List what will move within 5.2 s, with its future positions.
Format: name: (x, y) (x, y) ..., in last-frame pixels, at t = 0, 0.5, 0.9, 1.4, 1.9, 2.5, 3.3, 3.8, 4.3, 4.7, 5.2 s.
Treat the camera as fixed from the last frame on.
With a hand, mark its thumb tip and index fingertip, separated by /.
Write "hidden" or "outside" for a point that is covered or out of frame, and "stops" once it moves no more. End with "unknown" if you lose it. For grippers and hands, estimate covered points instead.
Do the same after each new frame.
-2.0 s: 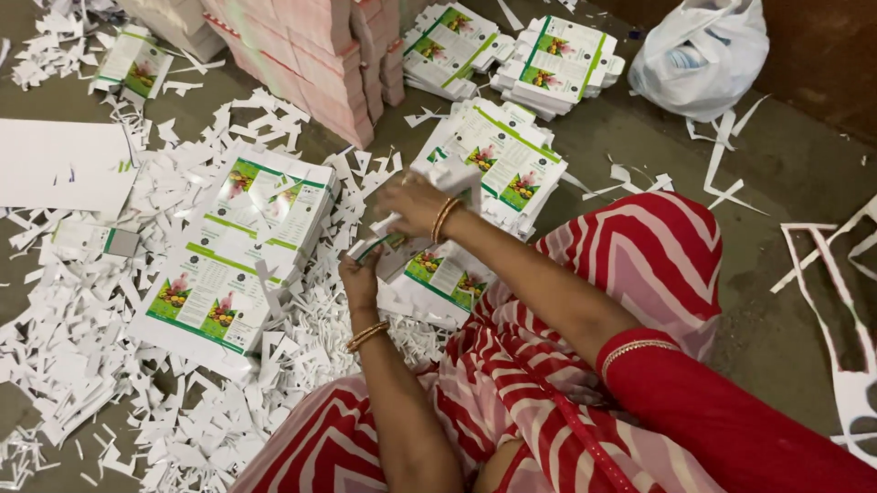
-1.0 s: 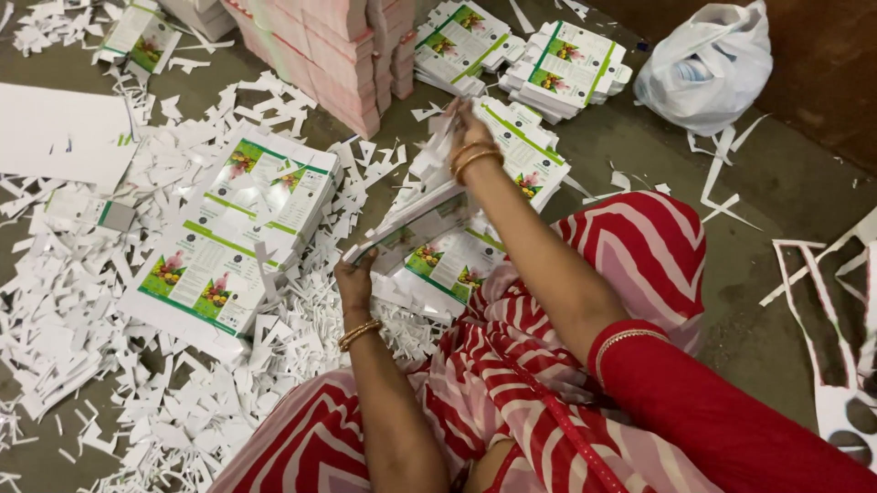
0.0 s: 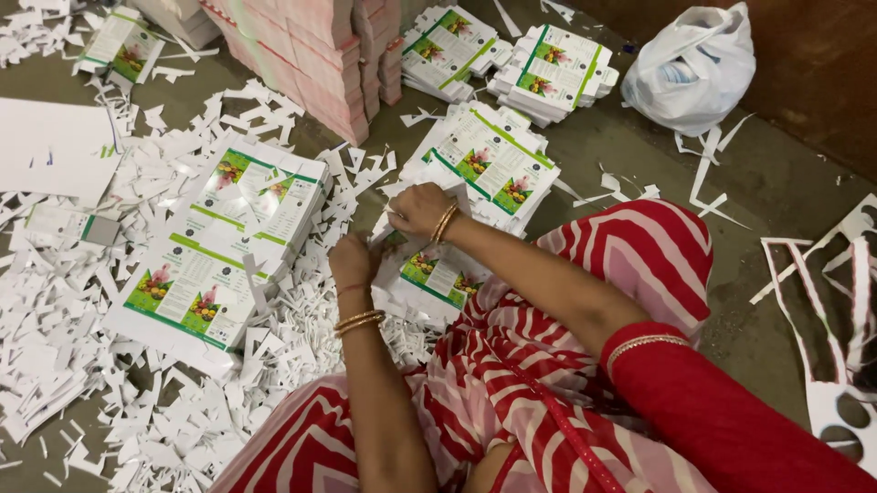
thin bundle of green-and-white printed carton blanks: (408, 233) (418, 240) (429, 227) (393, 242) (397, 248) (400, 245) (343, 219) (332, 188) (492, 79) outside (452, 40)
left hand: (385, 243)/(370, 238) (390, 247)/(375, 241) (387, 252)/(377, 248) (353, 271)/(346, 264) (378, 273)/(357, 269) (394, 271)/(380, 272) (320, 249)/(310, 251) (314, 234)/(307, 214) (399, 233)/(378, 234) (437, 256)/(412, 240) (434, 256)/(413, 241)
right hand: (391, 219)/(400, 213) (441, 122)/(430, 125) (500, 100)/(493, 95) (410, 180)/(414, 190) (376, 208)/(382, 184) (405, 162)/(400, 185) (392, 121)/(401, 94) (391, 205)/(381, 182) (494, 119)/(490, 121) (494, 47)/(486, 53) (439, 130)/(440, 128)

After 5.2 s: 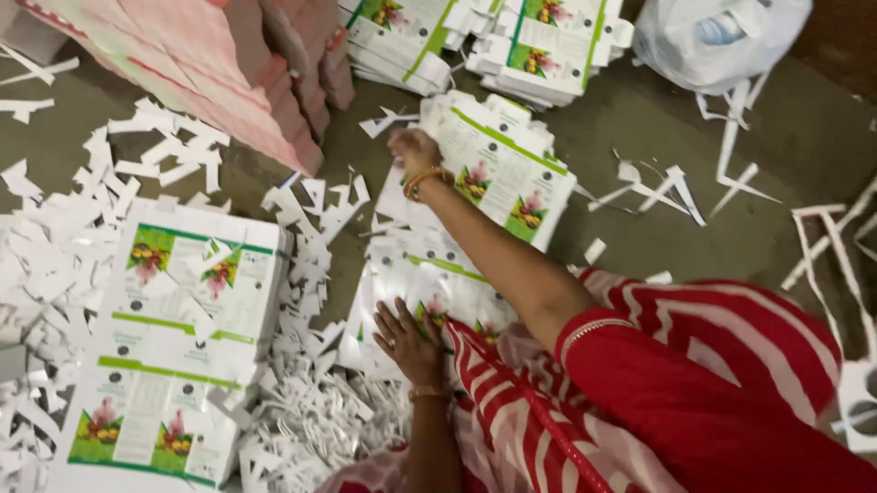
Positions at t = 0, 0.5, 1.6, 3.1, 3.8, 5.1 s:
thick stack of green-and-white printed carton sheets: (428, 308) (442, 288) (309, 310) (323, 310) (333, 297) (324, 304)
left hand: (424, 315)/(395, 300) (372, 279)/(334, 280) (279, 373)/(243, 352) (315, 338)/(271, 338) (311, 329)/(274, 331) (246, 369)/(263, 335)
right hand: (393, 141)/(393, 137) (522, 293)/(545, 286) (381, 280)/(398, 247) (371, 253)/(372, 248) (387, 257)/(359, 245) (380, 271)/(341, 214)

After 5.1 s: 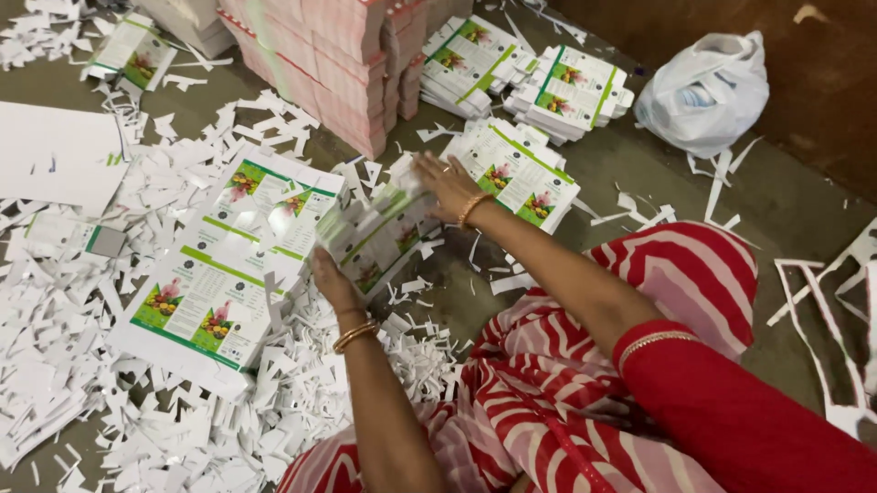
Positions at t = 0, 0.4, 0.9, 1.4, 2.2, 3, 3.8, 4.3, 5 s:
thick stack of green-and-white printed carton sheets: (381, 230) (383, 230) (382, 229) (385, 228) (417, 189) (393, 223) (359, 259) (371, 241) (378, 256)
left hand: (318, 251)/(332, 238) (322, 256)/(330, 243) (329, 254)/(343, 245) (331, 253)/(347, 249) (377, 211)/(360, 203) (383, 253)/(361, 235) (333, 293)/(275, 262) (341, 264)/(309, 267) (332, 257)/(319, 263)
right hand: (428, 216)/(414, 162) (388, 245)/(360, 195) (380, 254)/(366, 179) (380, 242)/(361, 222) (467, 156)/(459, 150) (413, 233)/(402, 186) (400, 229)/(378, 206) (392, 248)/(369, 215) (378, 256)/(346, 224)

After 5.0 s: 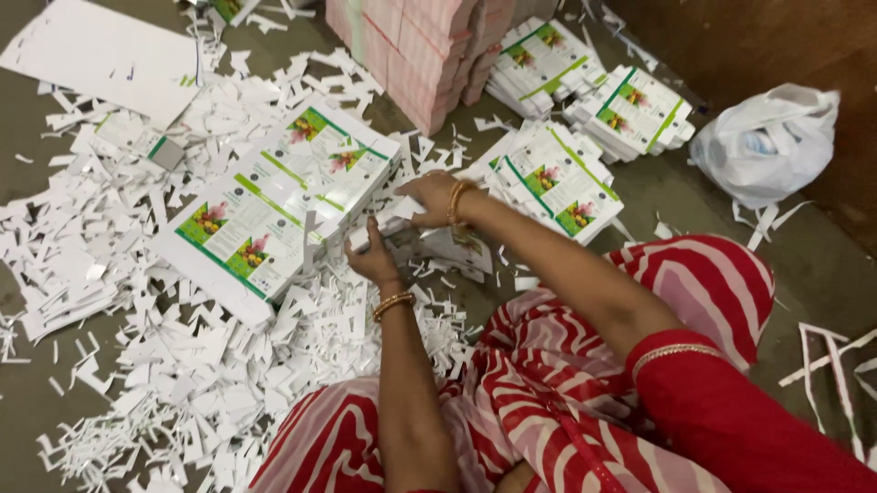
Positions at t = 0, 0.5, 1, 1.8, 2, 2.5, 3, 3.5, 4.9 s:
thick stack of green-and-white printed carton sheets: (415, 226) (414, 210) (414, 209) (411, 212) (411, 216) (406, 220) (423, 238) (424, 227) (431, 243)
left hand: (371, 215)/(357, 220) (368, 218)/(358, 224) (367, 218)/(361, 223) (368, 219)/(350, 230) (365, 220)/(354, 228) (366, 220)/(357, 228) (374, 221)/(367, 230) (382, 219)/(377, 230) (389, 224)/(382, 235)
right hand: (416, 224)/(393, 187) (468, 212)/(439, 166) (390, 219)/(388, 208) (408, 143)/(407, 150) (412, 161)/(420, 131) (417, 217)/(417, 194) (423, 223)/(407, 189) (429, 220)/(420, 205) (436, 236)/(441, 219)

